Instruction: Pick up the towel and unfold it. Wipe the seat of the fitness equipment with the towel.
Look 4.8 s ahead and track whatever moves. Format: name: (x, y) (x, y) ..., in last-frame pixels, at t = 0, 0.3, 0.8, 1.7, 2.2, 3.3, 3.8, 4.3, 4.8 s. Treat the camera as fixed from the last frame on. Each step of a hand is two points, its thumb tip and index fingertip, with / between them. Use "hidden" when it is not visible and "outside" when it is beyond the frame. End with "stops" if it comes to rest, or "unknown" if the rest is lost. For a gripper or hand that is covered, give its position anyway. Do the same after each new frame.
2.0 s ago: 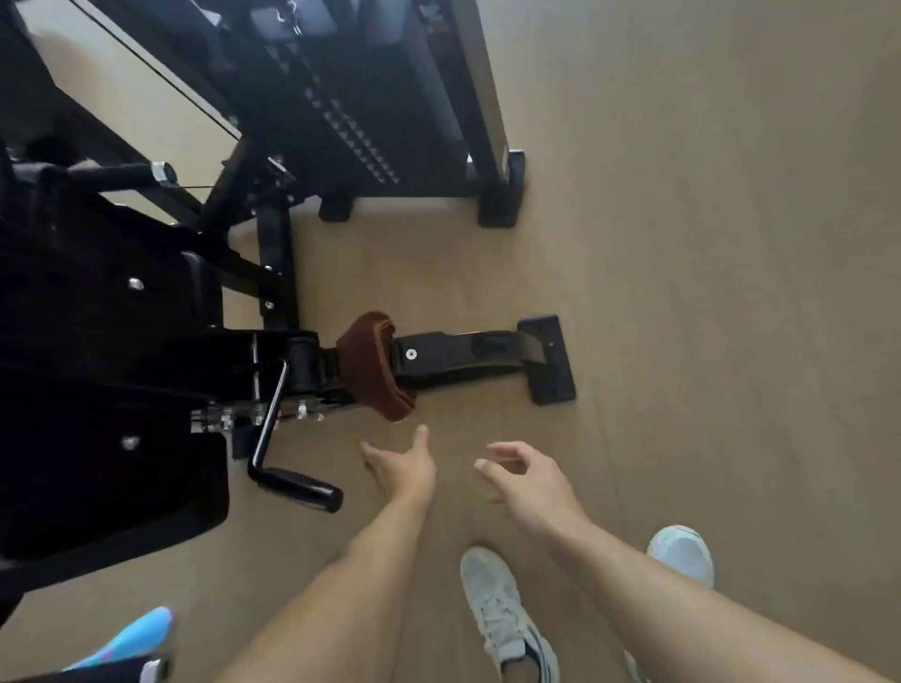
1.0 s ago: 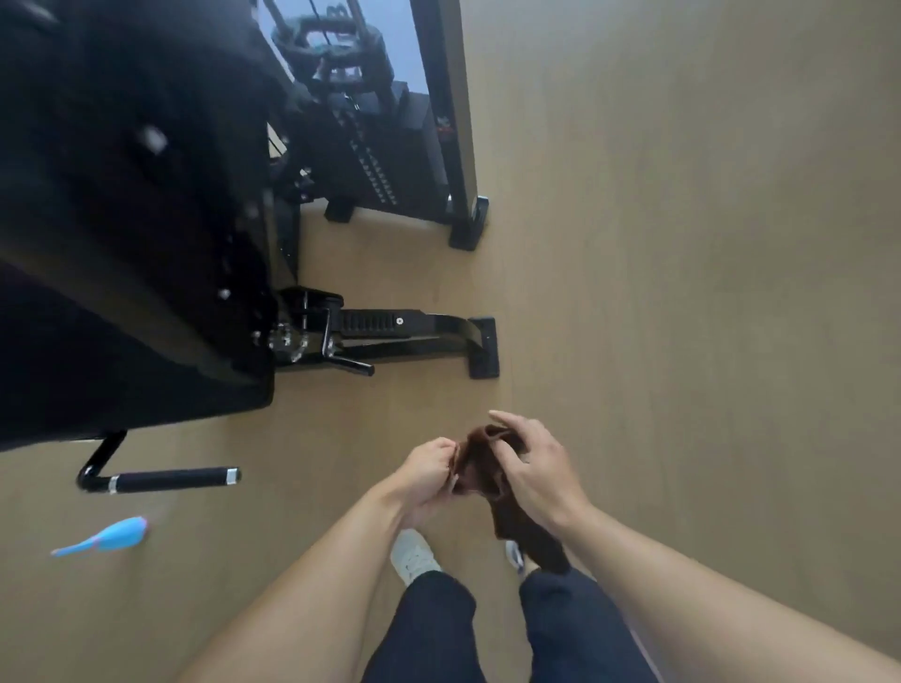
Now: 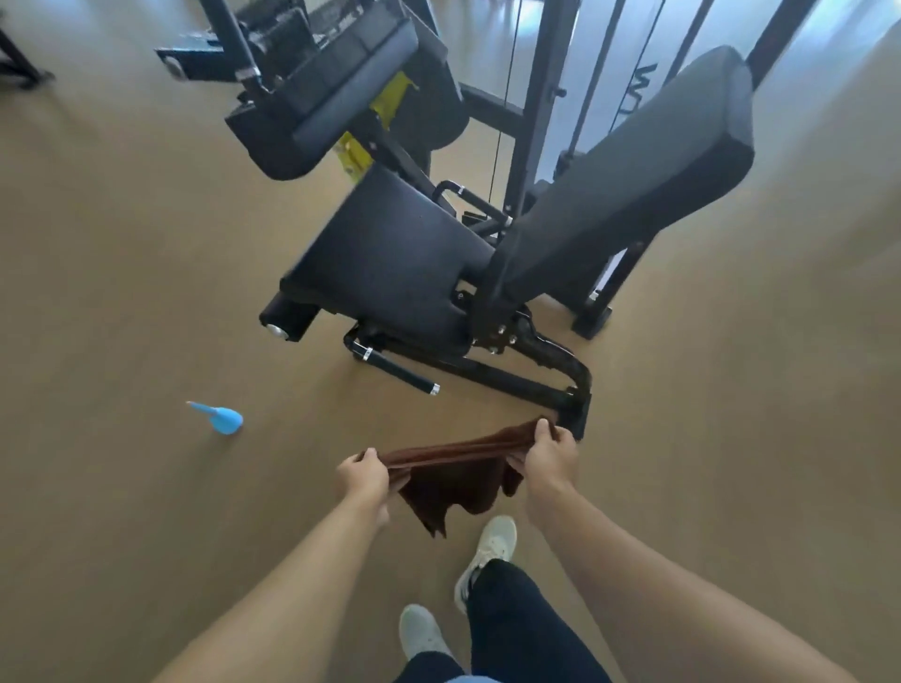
brown towel: (458, 476) (431, 433) (421, 331) (411, 267) (369, 278) (395, 271) (349, 262) (308, 257) (343, 277)
left hand: (372, 448)/(381, 456) (393, 415)/(400, 406) (392, 340)/(392, 334) (368, 314)/(355, 315) (348, 262)/(358, 292) (364, 292)/(358, 297) (335, 239)/(334, 234) (298, 249)/(292, 242) (313, 264)/(315, 255)
right hand: (543, 421)/(531, 427) (457, 374)/(454, 386) (423, 285)/(416, 292) (441, 215)/(435, 224) (388, 237)/(382, 244) (385, 282)/(411, 268) (344, 258)/(347, 238) (300, 285)/(296, 262) (342, 295)/(349, 282)

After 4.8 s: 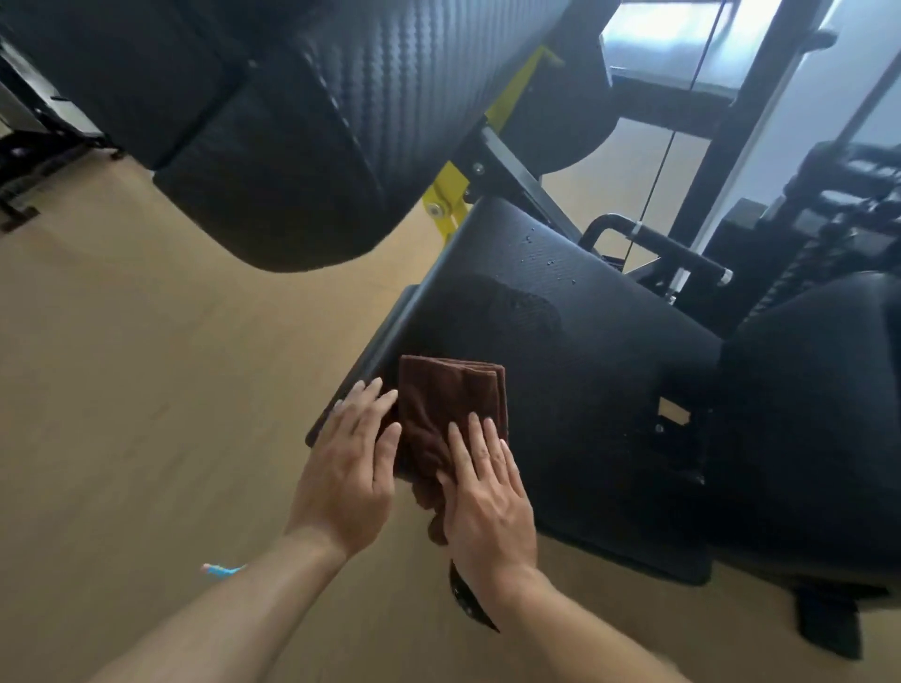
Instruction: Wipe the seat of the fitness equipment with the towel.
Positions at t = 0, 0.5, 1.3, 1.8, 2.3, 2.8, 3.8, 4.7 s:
brown towel: (448, 423) (564, 445) (539, 282) (526, 261) (529, 288) (645, 372) (642, 356) (617, 322)
left hand: (391, 425)/(394, 390) (515, 409)/(510, 376) (566, 341)/(485, 272) (567, 344)/(481, 273) (582, 359)/(488, 277) (578, 360)/(500, 279) (597, 400)/(569, 284) (595, 400)/(571, 282)
right hand: (447, 469)/(457, 429) (550, 447)/(579, 408) (524, 251)/(522, 225) (530, 220)/(527, 205) (518, 300)/(509, 273) (648, 360)/(663, 346) (691, 317)/(705, 313) (604, 292)/(610, 260)

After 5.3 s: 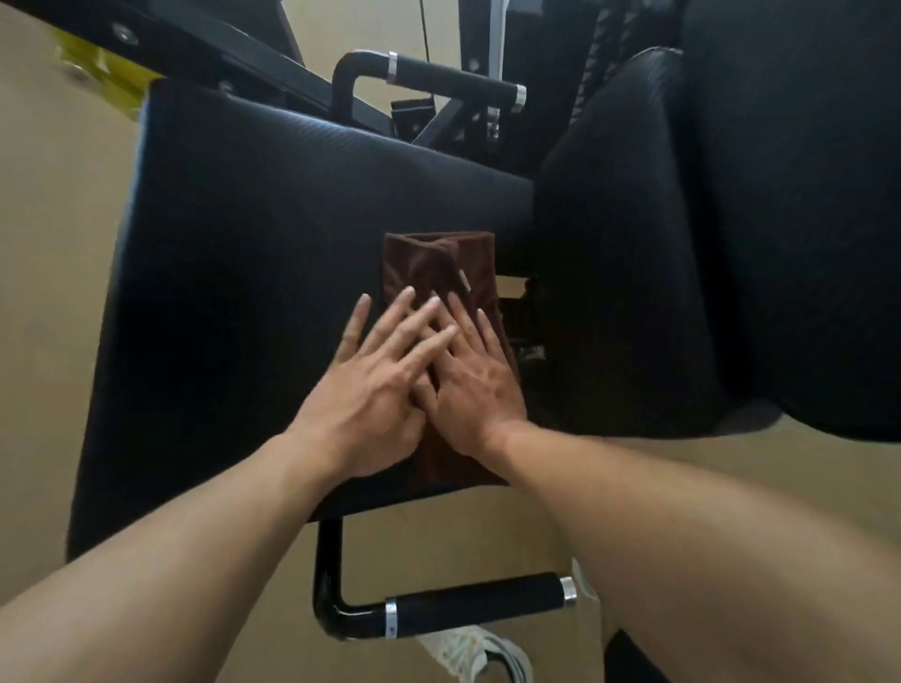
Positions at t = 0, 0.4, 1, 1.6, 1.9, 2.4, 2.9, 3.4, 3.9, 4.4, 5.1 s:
brown towel: (443, 345) (492, 390) (508, 386) (323, 459) (251, 495) (159, 494) (197, 434) (167, 419) outside (92, 408) (105, 484)
left hand: (420, 400)/(449, 316) (513, 363)/(505, 316) (528, 416)/(500, 356) (280, 570)/(253, 483) (129, 662)/(120, 548) outside (102, 563)/(153, 548) (148, 554)/(198, 549) outside (61, 498)/(88, 420) (58, 501)/(89, 493)
right hand: (413, 363)/(416, 301) (448, 411)/(498, 351) (483, 418)/(515, 358) (291, 514)/(274, 464) (184, 532)/(188, 485) (54, 520)/(140, 425) (113, 412)/(177, 351) (165, 364)/(185, 316) (7, 510)/(64, 432) (92, 386)/(88, 294) (55, 485)/(95, 443)

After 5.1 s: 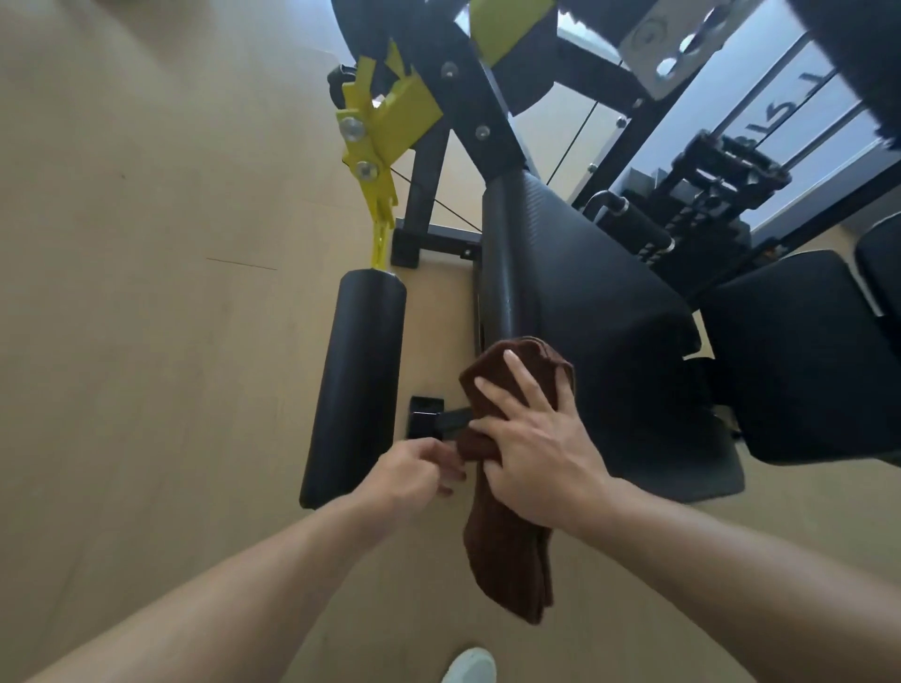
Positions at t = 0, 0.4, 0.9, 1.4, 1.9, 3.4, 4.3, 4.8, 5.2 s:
brown towel: (512, 458) (494, 285) (498, 226) (572, 420) (600, 382) (674, 376) (669, 326) (621, 252) (662, 285)
left hand: (436, 475)/(465, 470) (464, 337)/(473, 306) (507, 331)/(515, 292) (532, 439)/(554, 384) (586, 421)/(595, 365) (675, 423)/(660, 369) (691, 384)/(662, 341) (625, 281)/(615, 243) (663, 309)/(671, 280)
right hand: (481, 452)/(464, 426) (475, 287)/(468, 256) (521, 189)/(541, 174) (586, 415)/(595, 366) (582, 382)/(620, 352) (672, 388)/(661, 353) (661, 346)/(650, 306) (628, 265)/(626, 236) (661, 295)/(678, 285)

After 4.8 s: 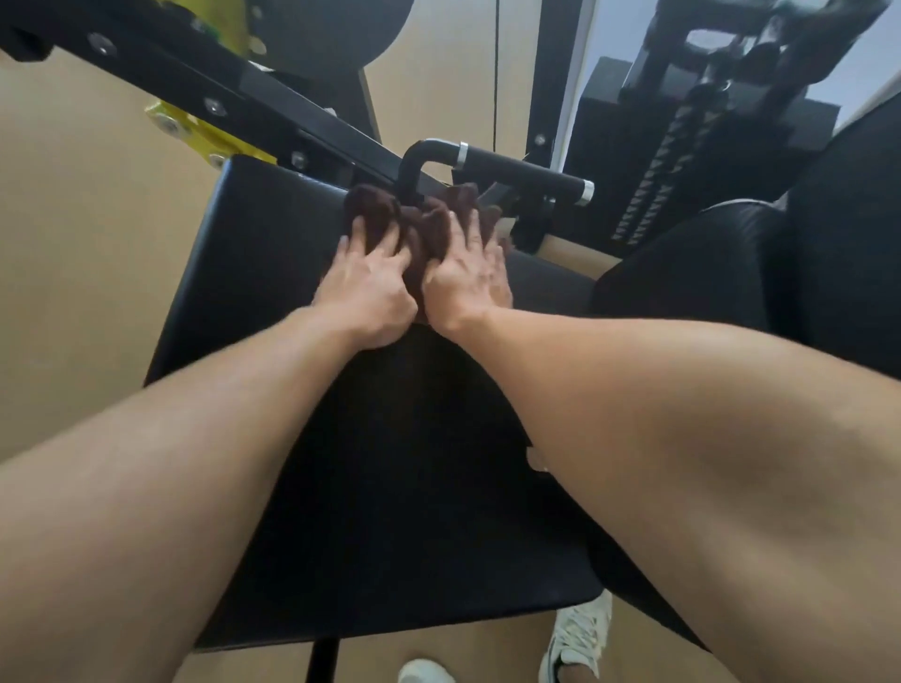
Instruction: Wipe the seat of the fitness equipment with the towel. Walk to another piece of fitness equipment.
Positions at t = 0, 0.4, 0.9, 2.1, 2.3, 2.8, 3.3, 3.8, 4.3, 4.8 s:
brown towel: (420, 239) (518, 274) (506, 443) (486, 570) (540, 589) outside hidden hidden hidden hidden
left hand: (402, 289)/(409, 227) (492, 318)/(525, 267) (476, 506)/(521, 448) (463, 648)/(491, 569) (517, 681)/(550, 612) outside unknown
right hand: (438, 256)/(452, 207) (525, 288)/(576, 264) (522, 461)/(555, 418) (484, 592)/(550, 539) (545, 619)/(597, 580) outside unknown

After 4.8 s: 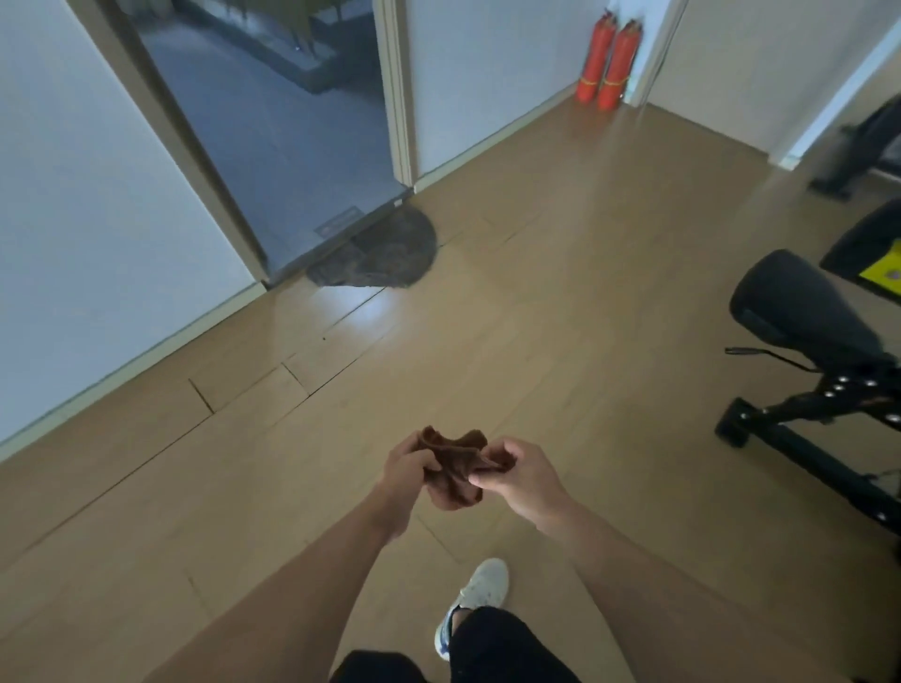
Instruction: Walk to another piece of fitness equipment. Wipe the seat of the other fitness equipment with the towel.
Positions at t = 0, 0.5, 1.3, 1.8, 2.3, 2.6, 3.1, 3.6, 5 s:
brown towel: (456, 466) (571, 269) (732, 186) (798, 176) (828, 235) (801, 269) (814, 302) (804, 277) (839, 309)
left hand: (435, 473)/(441, 456) (562, 258)/(579, 259) (747, 167)/(760, 167) (777, 169)/(783, 175) (830, 218)/(829, 225) (800, 252)/(829, 249) (813, 291)/(841, 295) (773, 260)/(793, 267) (838, 291)/(857, 297)
right hand: (472, 486)/(481, 472) (593, 265)/(593, 259) (755, 159)/(730, 190) (822, 165)/(824, 164) (833, 250)/(860, 248) (809, 288)/(821, 312) (822, 307)/(846, 327) (806, 264)/(825, 276) (871, 312)/(864, 328)

